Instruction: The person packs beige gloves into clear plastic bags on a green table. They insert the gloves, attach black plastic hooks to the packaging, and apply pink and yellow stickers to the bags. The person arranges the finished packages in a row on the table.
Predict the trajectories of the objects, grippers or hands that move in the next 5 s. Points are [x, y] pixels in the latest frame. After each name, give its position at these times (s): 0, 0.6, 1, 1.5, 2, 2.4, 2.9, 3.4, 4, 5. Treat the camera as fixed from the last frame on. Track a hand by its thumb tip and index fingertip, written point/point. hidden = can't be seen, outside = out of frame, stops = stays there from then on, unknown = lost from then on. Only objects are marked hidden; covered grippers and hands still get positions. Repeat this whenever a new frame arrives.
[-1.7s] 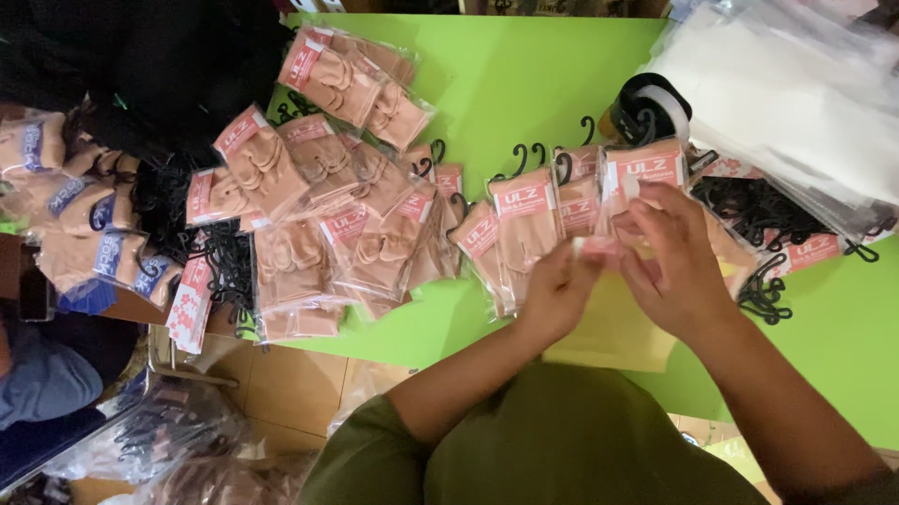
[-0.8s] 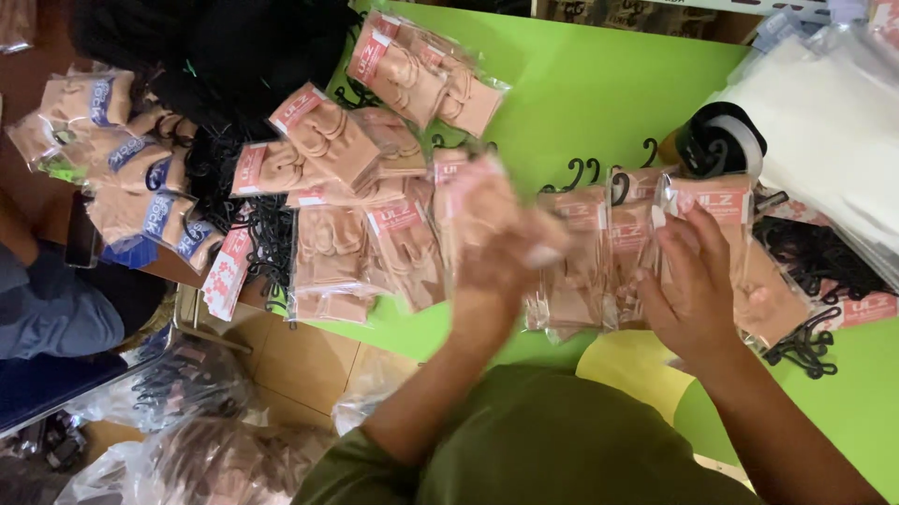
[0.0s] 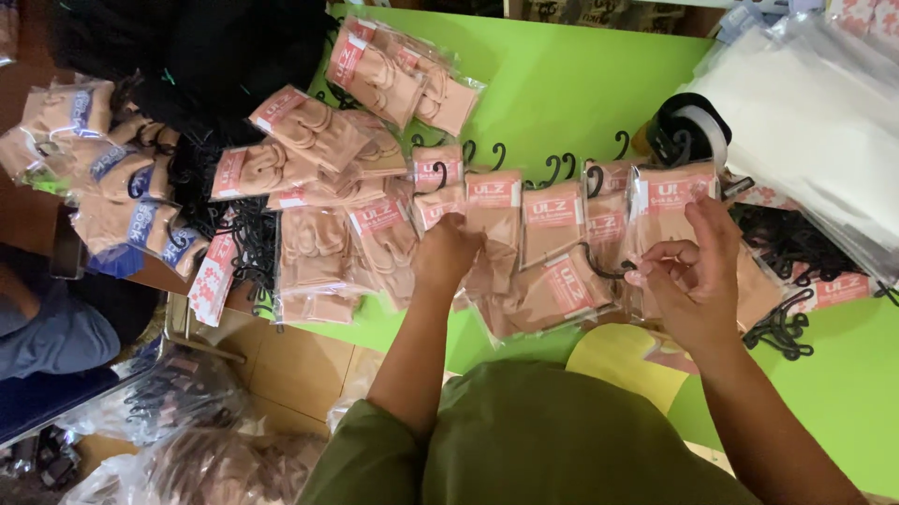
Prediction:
bagged beige gloves with pink label: [545, 295] [545, 295] [545, 295] [545, 311] [564, 237] [596, 226] [624, 227] [629, 213] stops
bagged beige gloves with pink label: [492, 230] [546, 215] [561, 216] [676, 228] [695, 224] stops
bagged beige gloves with pink label: [441, 224] [441, 224] [441, 224] [441, 224] [441, 224] [441, 240] [430, 224] [554, 254] [591, 246] [586, 267]
bagged beige gloves with pink label: [437, 174] [437, 174] [437, 174] [437, 174] [437, 174] [437, 174] [437, 174] [437, 174] [426, 197] [525, 225]
left hand: [478, 237]/[457, 220] [533, 230]/[526, 203] [555, 231]/[546, 200] [530, 304]/[517, 301] [549, 234]/[546, 213] [482, 220]/[488, 212] [431, 226]/[428, 229] [543, 237]/[544, 215] [466, 222]/[451, 207] [522, 244]/[473, 182]
right hand: [648, 267]/[684, 213] [584, 261]/[639, 153] [581, 251]/[598, 152] [687, 252]/[724, 183] [576, 271]/[579, 186] [630, 238]/[694, 146] [670, 234]/[666, 226] [568, 282]/[535, 225] [602, 259]/[618, 186] [564, 267]/[573, 178]

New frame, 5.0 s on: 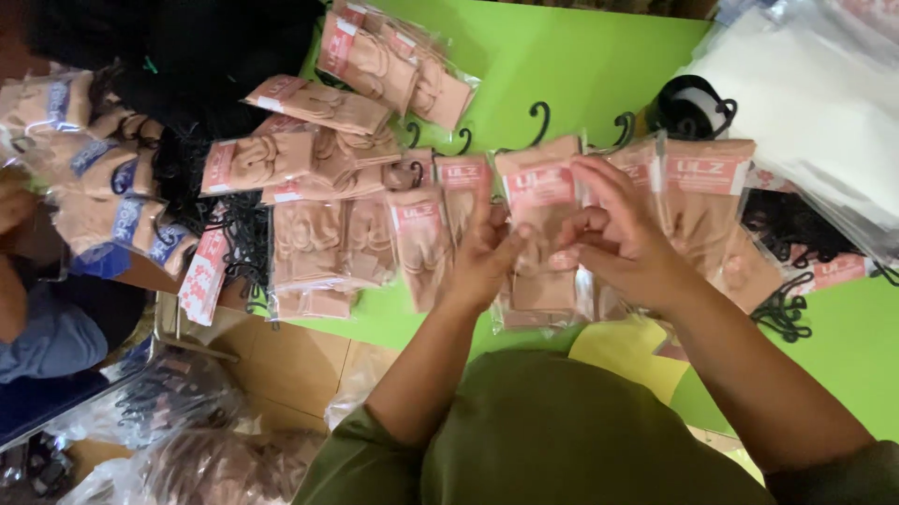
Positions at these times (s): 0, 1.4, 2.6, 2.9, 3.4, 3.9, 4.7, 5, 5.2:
yellow-backed sheet with round stickers peeled off: [629, 356] [734, 367] hidden hidden hidden hidden hidden hidden hidden
pink sticker sheet with yellow backing: hidden hidden outside outside outside [661, 197] [578, 305] [562, 291] [561, 292]
left hand: [528, 232]/[476, 170] [565, 238]/[555, 197] [523, 210]/[527, 192] [517, 208]/[521, 192] [690, 216]/[694, 125] [634, 197]/[662, 199] [536, 236]/[537, 238] [520, 243]/[522, 237] [515, 248]/[517, 240]
right hand: [573, 255]/[582, 163] [816, 383]/[798, 388] outside outside outside [662, 185]/[696, 122] [616, 274]/[613, 220] [618, 273]/[612, 221] [624, 255]/[621, 203]

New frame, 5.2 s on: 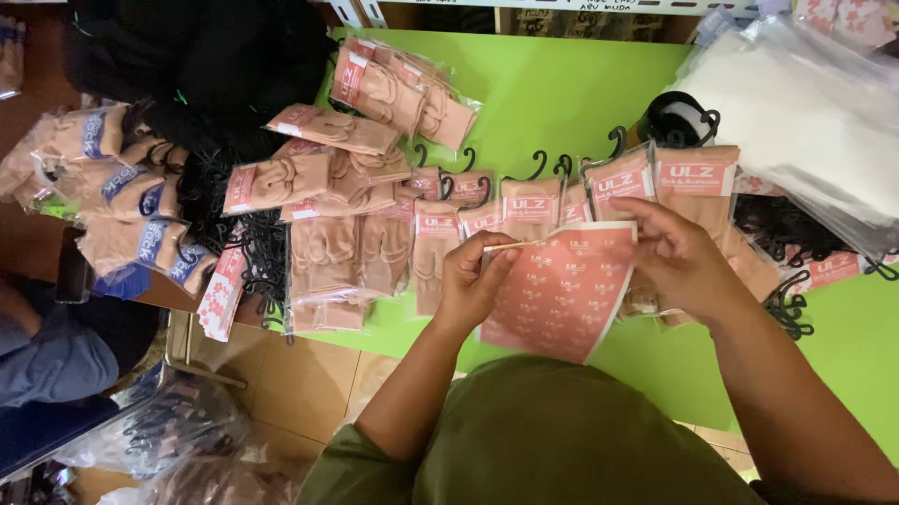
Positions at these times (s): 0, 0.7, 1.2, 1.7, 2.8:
pink sticker sheet with yellow backing: [559, 290] [552, 307] [567, 309] [567, 307] [556, 290]
left hand: [515, 252]/[517, 246] [506, 258]/[508, 259] [529, 260]/[532, 258] [531, 268]/[536, 260] [442, 272]/[421, 261]
right hand: [617, 256]/[612, 209] [604, 272]/[602, 255] [601, 255]/[597, 222] [568, 259]/[573, 211] [544, 251]/[559, 197]

